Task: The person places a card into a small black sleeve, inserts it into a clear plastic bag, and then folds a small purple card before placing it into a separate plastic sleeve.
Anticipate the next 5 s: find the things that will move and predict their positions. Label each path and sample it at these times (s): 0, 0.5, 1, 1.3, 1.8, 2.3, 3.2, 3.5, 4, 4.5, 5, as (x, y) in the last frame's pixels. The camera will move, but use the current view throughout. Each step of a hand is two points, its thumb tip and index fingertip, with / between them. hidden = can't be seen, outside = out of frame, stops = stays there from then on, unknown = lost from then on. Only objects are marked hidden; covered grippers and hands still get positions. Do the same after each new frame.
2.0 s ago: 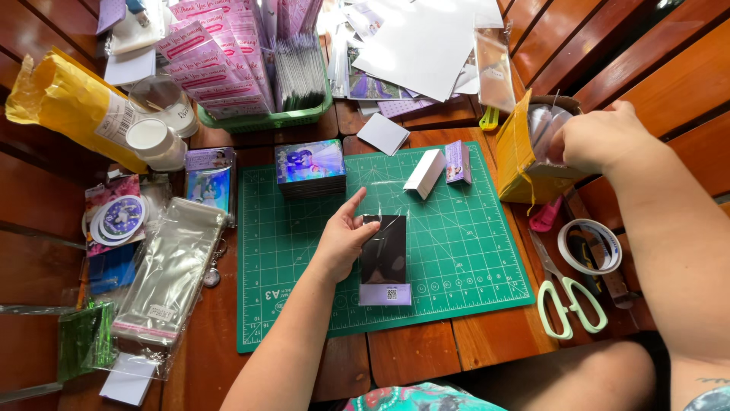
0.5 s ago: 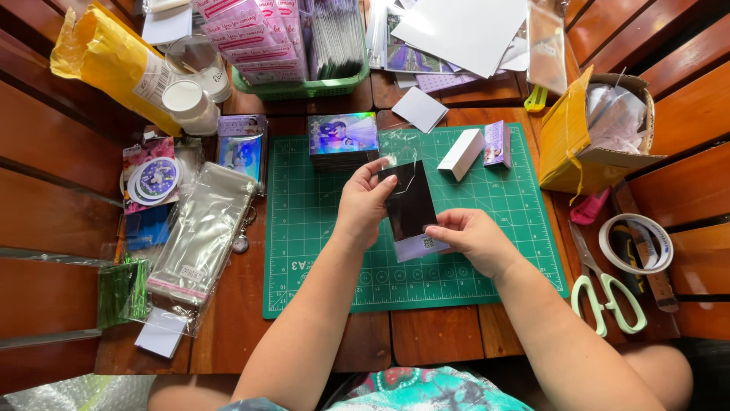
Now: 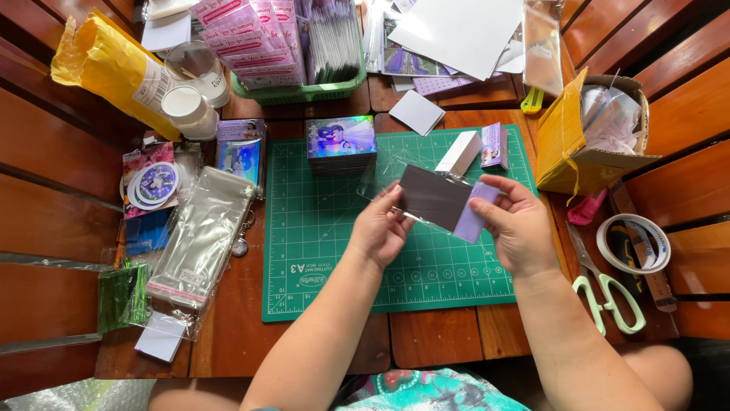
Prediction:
black card in clear plastic bag with purple header: (443, 201) (455, 204) (445, 204) (431, 223) (416, 221) (412, 224) (413, 228) (412, 227) (413, 227) (413, 222) (418, 202)
left hand: (397, 191)/(398, 186) (411, 199)/(414, 189) (403, 187)/(403, 173) (414, 190)/(417, 174) (399, 176)/(404, 171) (402, 178)/(407, 170) (401, 181)/(406, 177) (400, 181)/(405, 177) (399, 181)/(406, 177) (403, 190)/(402, 171) (395, 173)/(396, 168)
right hand: (473, 200)/(485, 175) (489, 192)/(501, 168) (488, 200)/(490, 188) (449, 218)/(443, 203) (426, 201)/(427, 191) (432, 180)/(433, 173) (430, 184)/(431, 180) (430, 183)/(431, 180) (429, 184)/(430, 179) (433, 181)/(432, 165) (419, 233)/(420, 212)

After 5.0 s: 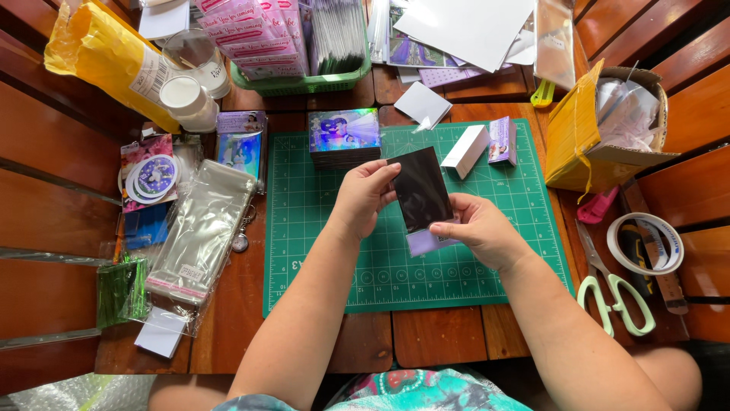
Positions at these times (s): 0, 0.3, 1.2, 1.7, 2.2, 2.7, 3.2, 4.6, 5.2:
black card in clear plastic bag with purple header: (423, 198) (420, 189) (435, 225) (433, 232) (433, 233) (429, 235) (427, 235) (435, 230) (438, 224)
left hand: (400, 168)/(400, 162) (391, 163)/(393, 160) (421, 186)/(426, 176) (412, 190)/(419, 178) (409, 191)/(416, 181) (405, 183)/(409, 189) (419, 198)/(408, 192) (417, 225)/(424, 186) (417, 225)/(425, 182)
right hand: (423, 230)/(425, 208) (447, 212)/(443, 195) (454, 182)/(451, 173) (451, 182)/(449, 175) (456, 185)/(454, 176) (456, 188)/(451, 185) (441, 201)/(450, 192) (456, 218)/(448, 187) (459, 203)/(453, 156)

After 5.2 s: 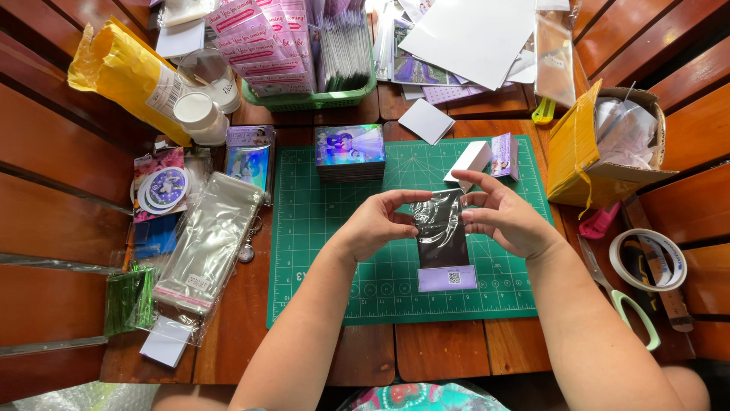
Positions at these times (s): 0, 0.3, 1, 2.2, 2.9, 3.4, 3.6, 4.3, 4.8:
black card in clear plastic bag with purple header: (441, 239) (440, 237) (442, 216) (410, 204) (407, 211) (403, 211) (403, 211) (406, 213) (396, 203)
left hand: (420, 239)/(428, 196) (417, 240)/(428, 195) (404, 199)/(402, 171) (416, 211)/(413, 191) (422, 212)/(421, 201) (421, 206)/(420, 198) (417, 207)/(417, 200) (421, 207)/(420, 199) (411, 198)/(409, 193)
right hand: (462, 218)/(456, 172) (463, 229)/(456, 181) (458, 227)/(455, 183) (433, 220)/(439, 201) (438, 221)/(438, 216) (428, 221)/(427, 212) (428, 219)/(429, 205) (428, 222)/(434, 215) (430, 240)/(432, 240)

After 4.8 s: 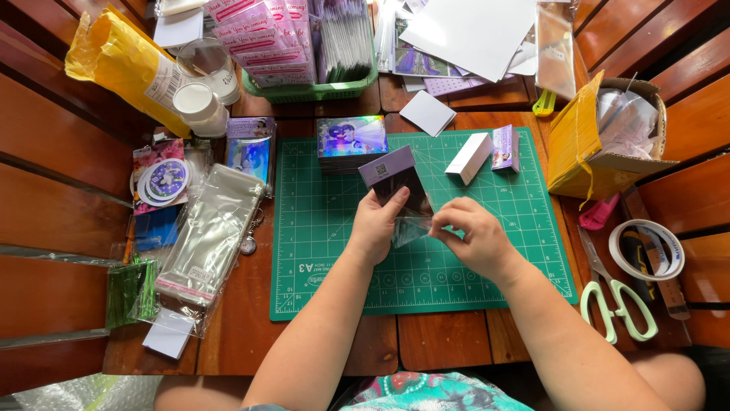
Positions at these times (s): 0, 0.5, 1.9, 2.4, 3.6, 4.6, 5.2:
black card in clear plastic bag with purple header: (398, 194) (400, 198) (421, 197) (421, 196) (420, 196) (423, 197) (429, 201)
left hand: (413, 189)/(411, 184) (408, 186)/(405, 186) (411, 206)/(418, 183) (419, 220)/(420, 180) (407, 206)/(420, 179) (425, 232)/(424, 187) (421, 222)/(424, 194)
right hand: (432, 230)/(433, 231) (450, 264)/(457, 236) (442, 220)/(449, 213) (450, 225)/(448, 218) (444, 223)/(451, 218) (445, 221)/(458, 211) (441, 222)/(451, 216)

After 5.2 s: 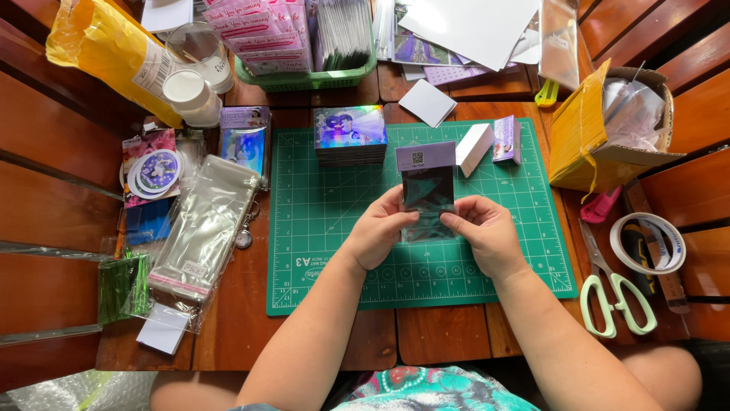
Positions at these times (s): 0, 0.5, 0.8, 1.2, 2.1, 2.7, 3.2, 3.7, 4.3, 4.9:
left hand: (419, 215)/(422, 187) (434, 224)/(431, 192) (430, 223)/(427, 190) (431, 218)/(429, 194) (430, 218)/(433, 203) (432, 215)/(429, 194) (420, 218)/(423, 204) (418, 217)/(421, 202) (427, 212)/(422, 191) (425, 212)/(421, 189)
right hand: (439, 215)/(450, 209) (447, 213)/(455, 210) (451, 206)/(456, 209) (454, 204)/(471, 184) (426, 207)/(428, 206) (424, 210)/(425, 209) (411, 206)/(412, 206) (409, 208)/(409, 207) (438, 191)/(437, 184) (427, 199)/(422, 190)

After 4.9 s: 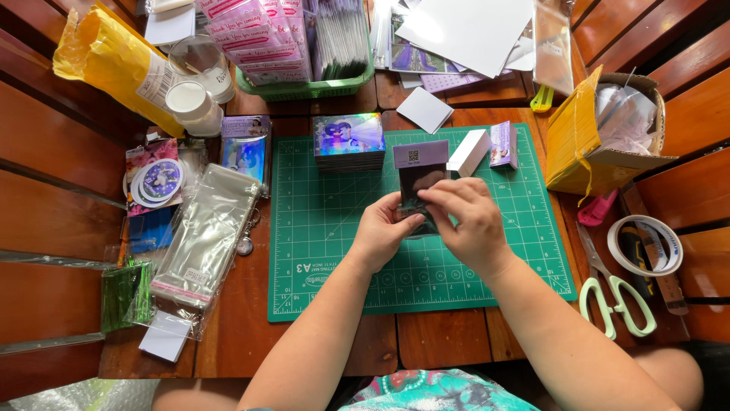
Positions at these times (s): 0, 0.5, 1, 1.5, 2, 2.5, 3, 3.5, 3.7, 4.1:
left hand: (425, 216)/(421, 194) (425, 216)/(423, 196) (426, 215)/(421, 200) (425, 216)/(414, 179) (423, 215)/(411, 179) (423, 215)/(415, 178) (409, 202)/(419, 192) (418, 207)/(417, 195) (419, 207)/(420, 196) (407, 198)/(414, 197)
right hand: (427, 203)/(421, 194) (419, 202)/(425, 202) (418, 211)/(425, 210) (432, 203)/(428, 195) (433, 208)/(438, 207) (423, 215)/(427, 197) (439, 198)/(434, 198) (464, 185)/(441, 196) (458, 190)/(446, 197) (447, 198)/(447, 200)

